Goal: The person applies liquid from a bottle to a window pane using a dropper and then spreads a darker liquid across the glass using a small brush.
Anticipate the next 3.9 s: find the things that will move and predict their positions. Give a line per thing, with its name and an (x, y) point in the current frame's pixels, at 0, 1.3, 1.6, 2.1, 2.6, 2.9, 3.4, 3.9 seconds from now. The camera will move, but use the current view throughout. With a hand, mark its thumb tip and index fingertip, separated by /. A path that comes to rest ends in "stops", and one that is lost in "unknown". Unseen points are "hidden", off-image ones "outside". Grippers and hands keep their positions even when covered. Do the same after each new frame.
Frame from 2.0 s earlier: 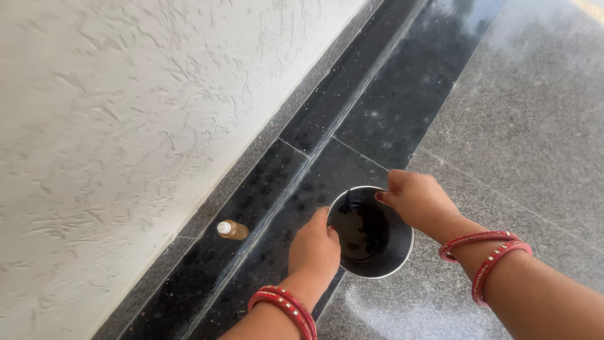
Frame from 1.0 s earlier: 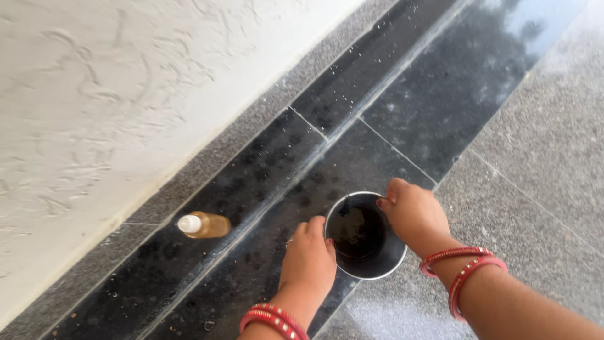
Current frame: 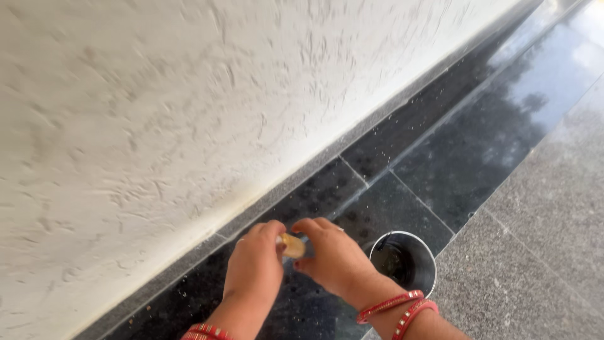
amber plastic bottle: (293, 246) (314, 30) outside hidden hidden hidden hidden hidden
left hand: (280, 244)/(283, 230) (334, 73)/(293, 19) (354, 1)/outside outside unknown
right hand: (297, 265)/(292, 228) outside unknown

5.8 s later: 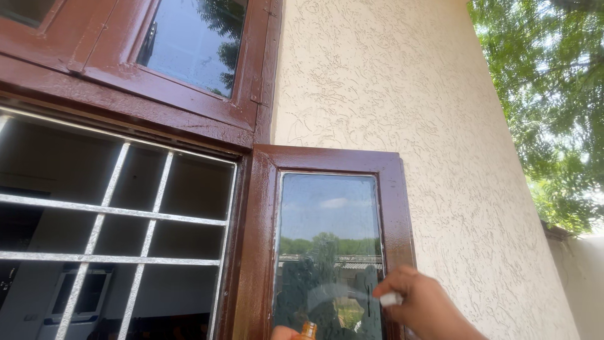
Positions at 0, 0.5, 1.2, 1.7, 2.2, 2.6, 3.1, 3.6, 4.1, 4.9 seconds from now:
white spray cap with tube: (390, 299) (401, 290) (382, 284) (377, 306) (391, 324) outside outside (381, 315) outside outside
right hand: (384, 309)/(377, 294) (392, 302)/(390, 287) (375, 295)/(373, 281) (377, 319)/(367, 307) (387, 336)/(386, 322) outside outside (381, 331)/(376, 316) outside outside

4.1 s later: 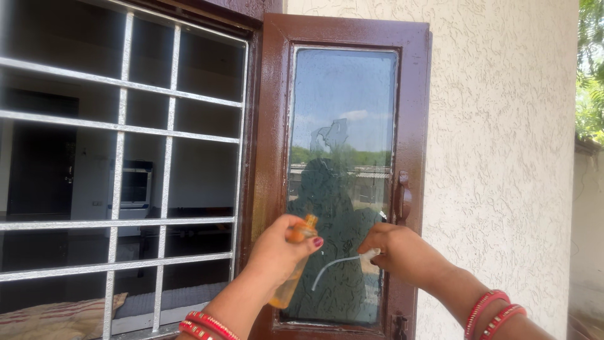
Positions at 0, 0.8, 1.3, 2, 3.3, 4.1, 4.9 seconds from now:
amber plastic bottle: (292, 267) (292, 250) (319, 243) (359, 218) (309, 289) (294, 317) (291, 310)
white spray cap with tube: (371, 254) (382, 197) (364, 222) (451, 172) (399, 265) (366, 296) (365, 214)
left hand: (321, 241)/(304, 225) (312, 267)/(299, 238) (338, 263)/(328, 232) (379, 236)/(362, 209) (337, 274)/(324, 254) (327, 295)/(313, 273) (322, 290)/(308, 270)
right hand: (374, 262)/(358, 250) (376, 206)/(368, 195) (364, 231)/(354, 220) (446, 180)/(435, 173) (402, 277)/(389, 258) (384, 310)/(366, 309) (360, 219)/(367, 211)

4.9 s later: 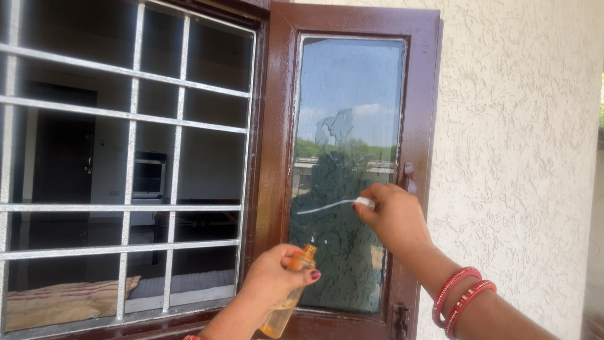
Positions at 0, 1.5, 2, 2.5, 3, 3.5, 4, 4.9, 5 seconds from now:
amber plastic bottle: (288, 295) (304, 264) (293, 270) (298, 278) (194, 284) outside hidden hidden hidden
white spray cap with tube: (364, 202) (348, 238) (331, 243) (350, 230) (275, 195) (30, 182) outside outside outside
left hand: (318, 276)/(306, 257) (323, 284)/(311, 251) (317, 284)/(307, 252) (323, 280)/(309, 255) (230, 252)/(222, 240) outside outside unknown
right hand: (359, 207)/(366, 200) (344, 249)/(336, 240) (333, 256)/(320, 245) (343, 234)/(340, 232) (277, 193)/(266, 187) (26, 186)/(15, 173) outside outside outside

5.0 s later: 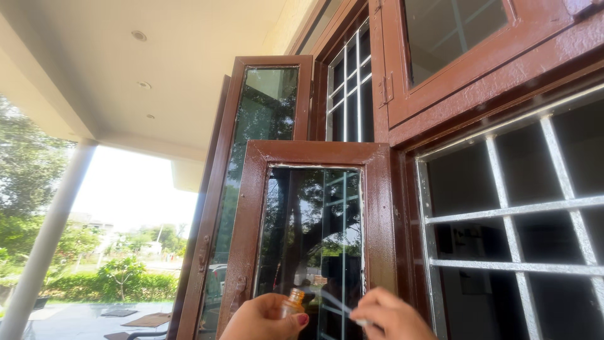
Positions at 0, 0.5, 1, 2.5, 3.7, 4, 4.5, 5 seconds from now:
amber plastic bottle: (291, 311) (282, 311) (283, 317) (279, 332) outside outside outside outside
white spray cap with tube: (361, 320) (353, 237) (363, 311) (317, 280) (356, 277) (374, 272) outside outside
left hand: (302, 317)/(293, 313) (297, 303)/(288, 297) (294, 322)/(284, 313) (311, 323)/(299, 284) outside/(288, 320) outside/(263, 323) outside/(265, 339) outside
right hand: (361, 326)/(351, 315) (348, 248)/(344, 236) (359, 318)/(350, 312) (321, 292)/(308, 278) (353, 290)/(347, 271) (367, 282)/(366, 266) outside outside

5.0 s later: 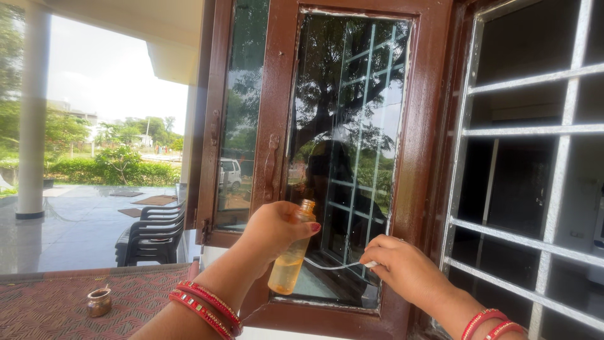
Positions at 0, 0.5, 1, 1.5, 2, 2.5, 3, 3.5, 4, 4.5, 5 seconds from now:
amber plastic bottle: (292, 252) (293, 267) (294, 272) (297, 280) (320, 315) outside outside outside outside hidden hidden
white spray cap with tube: (371, 263) (381, 207) (362, 245) (409, 231) (433, 200) (439, 241) outside outside hidden hidden hidden
left hand: (317, 226)/(303, 217) (321, 241)/(308, 231) (321, 247)/(306, 233) (323, 255)/(311, 241) (351, 298)/(336, 273) outside/(352, 307) outside outside unknown
right hand: (369, 267)/(361, 259) (377, 217)/(373, 209) (359, 252)/(355, 246) (404, 237)/(399, 233) (427, 208)/(419, 192) (439, 253)/(424, 238) outside outside unknown

